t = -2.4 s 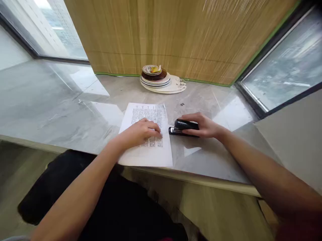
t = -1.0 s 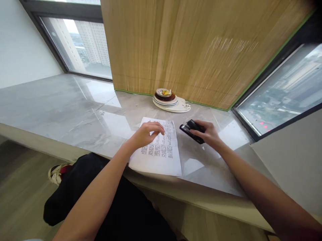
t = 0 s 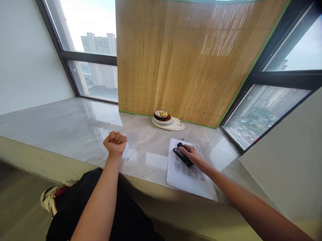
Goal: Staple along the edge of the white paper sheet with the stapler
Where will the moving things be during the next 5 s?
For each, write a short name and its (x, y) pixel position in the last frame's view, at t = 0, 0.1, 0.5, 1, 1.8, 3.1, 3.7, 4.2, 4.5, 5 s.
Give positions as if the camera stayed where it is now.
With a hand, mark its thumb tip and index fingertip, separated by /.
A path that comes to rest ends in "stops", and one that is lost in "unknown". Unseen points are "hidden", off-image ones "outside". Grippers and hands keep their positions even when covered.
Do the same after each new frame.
black stapler: (183, 154) (184, 154) (180, 153) (140, 144) (156, 148) (159, 145) stops
white printed paper sheets: (189, 170) (189, 170) (183, 168) (142, 156) (160, 161) stops
left hand: (114, 133)/(111, 141) (114, 133)/(111, 141) (115, 133)/(113, 142) (113, 133)/(111, 142) (147, 147)/(149, 144) stops
right hand: (181, 147)/(181, 151) (184, 142)/(182, 146) (179, 145)/(175, 138) (138, 137)/(139, 132) (155, 144)/(158, 146) (170, 142)/(174, 146) (169, 142)/(175, 145) (166, 141)/(174, 145) (163, 139)/(173, 145) (158, 148)/(157, 143)

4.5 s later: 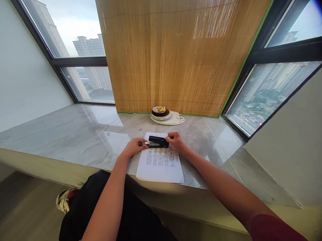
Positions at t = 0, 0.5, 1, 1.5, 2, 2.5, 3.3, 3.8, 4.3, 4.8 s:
left hand: (148, 147)/(148, 143) (147, 145)/(148, 143) (146, 137)/(147, 139) (142, 142)/(147, 138) (140, 140)/(144, 137) (145, 135)/(148, 140) (155, 148)/(150, 151) (155, 148)/(149, 149) (145, 130)/(144, 129) (141, 132)/(141, 130)
right hand: (162, 136)/(172, 140) (157, 145)/(157, 140) (160, 141)/(155, 139) (156, 147)/(152, 146) (161, 139)/(158, 136) (160, 141)/(160, 136) (150, 150)/(149, 146) (151, 149)/(149, 147) (184, 129)/(184, 132) (188, 129)/(186, 129)

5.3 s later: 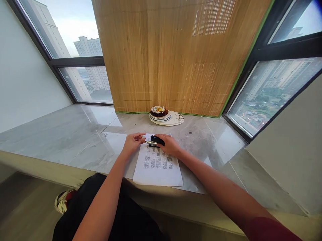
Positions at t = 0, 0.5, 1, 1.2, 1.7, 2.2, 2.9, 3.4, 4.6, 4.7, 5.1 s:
black stapler: (157, 141) (156, 142) (157, 142) (157, 142) (161, 140) (157, 143) (157, 144) (188, 143) (183, 150) (184, 149) (181, 151)
left hand: (147, 138)/(146, 135) (148, 143)/(150, 141) (149, 143)/(150, 143) (149, 144)/(149, 143) (146, 143)/(148, 143) (148, 143)/(147, 142) (144, 144)/(148, 142) (164, 159)/(167, 149) (166, 167)/(174, 163) (166, 169)/(175, 165) (168, 174)/(176, 163)
right hand: (157, 144)/(153, 136) (157, 144)/(153, 137) (157, 145)/(153, 137) (157, 144)/(153, 137) (160, 143)/(157, 136) (154, 146)/(152, 138) (155, 146)/(153, 139) (187, 145)/(184, 138) (182, 154)/(177, 146) (183, 154)/(178, 146) (181, 155)/(175, 150)

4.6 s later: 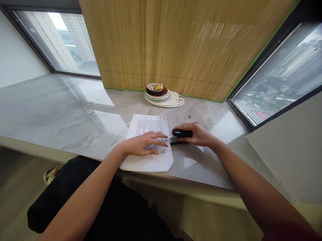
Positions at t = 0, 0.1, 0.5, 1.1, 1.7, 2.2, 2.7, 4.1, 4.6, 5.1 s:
black stapler: (182, 136) (183, 136) (181, 138) (178, 144) (176, 137) (175, 138) (175, 138) (184, 135) stops
left hand: (159, 153)/(168, 149) (158, 155)/(169, 151) (160, 160)/(170, 149) (161, 157)/(167, 150) (160, 162)/(171, 153) (160, 162)/(171, 152) (160, 163)/(171, 153) (159, 160)/(167, 144) (160, 161)/(167, 144) (159, 159)/(168, 139)
right hand: (179, 140)/(173, 131) (180, 140)/(174, 130) (178, 141)/(171, 135) (175, 147)/(167, 141) (171, 139)/(166, 134) (171, 139)/(166, 136) (171, 140)/(166, 136) (181, 137)/(176, 129) stops

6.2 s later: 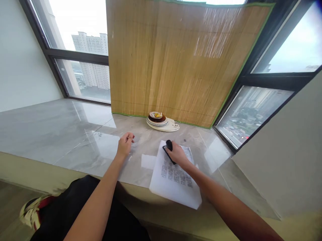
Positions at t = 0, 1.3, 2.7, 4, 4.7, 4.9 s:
black stapler: (170, 151) (126, 143) (150, 146) (147, 144) (154, 144) (154, 145)
white printed paper sheets: (175, 174) (129, 161) (154, 167) stops
left hand: (133, 133)/(134, 138) (101, 131)/(103, 132) (146, 158)/(143, 146) (132, 136)/(140, 139) (139, 142)/(142, 133) (149, 148)/(152, 136)
right hand: (165, 147)/(168, 148) (128, 139)/(126, 133) (159, 140)/(158, 141) (152, 150)/(146, 150) (152, 145)/(154, 140) (145, 152)/(144, 150)

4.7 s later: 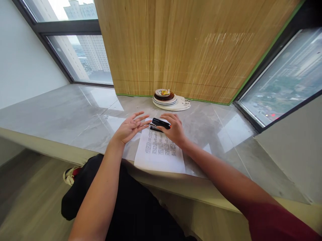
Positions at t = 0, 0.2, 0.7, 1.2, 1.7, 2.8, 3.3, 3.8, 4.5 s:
black stapler: (160, 125) (160, 126) (161, 127) (161, 127) (159, 125) (158, 126) (159, 126) (159, 129) (192, 137)
white printed paper sheets: (160, 149) (160, 149) (160, 149) (160, 149) (160, 149) (160, 149) (160, 149) (160, 149) (160, 142)
left hand: (142, 123)/(145, 113) (152, 129)/(155, 116) (146, 118)/(149, 111) (148, 115)/(147, 111) (141, 117)/(140, 117) (147, 125)/(152, 123) (146, 125)/(148, 126) (154, 130)/(153, 126) (164, 142)/(164, 131)
right hand: (157, 126)/(159, 120) (149, 133)/(147, 131) (167, 115)/(166, 113) (191, 116)/(191, 117) (157, 127)/(157, 117) (158, 129)/(155, 121) (159, 129)/(155, 122) (157, 134)/(154, 126) (191, 142)/(182, 134)

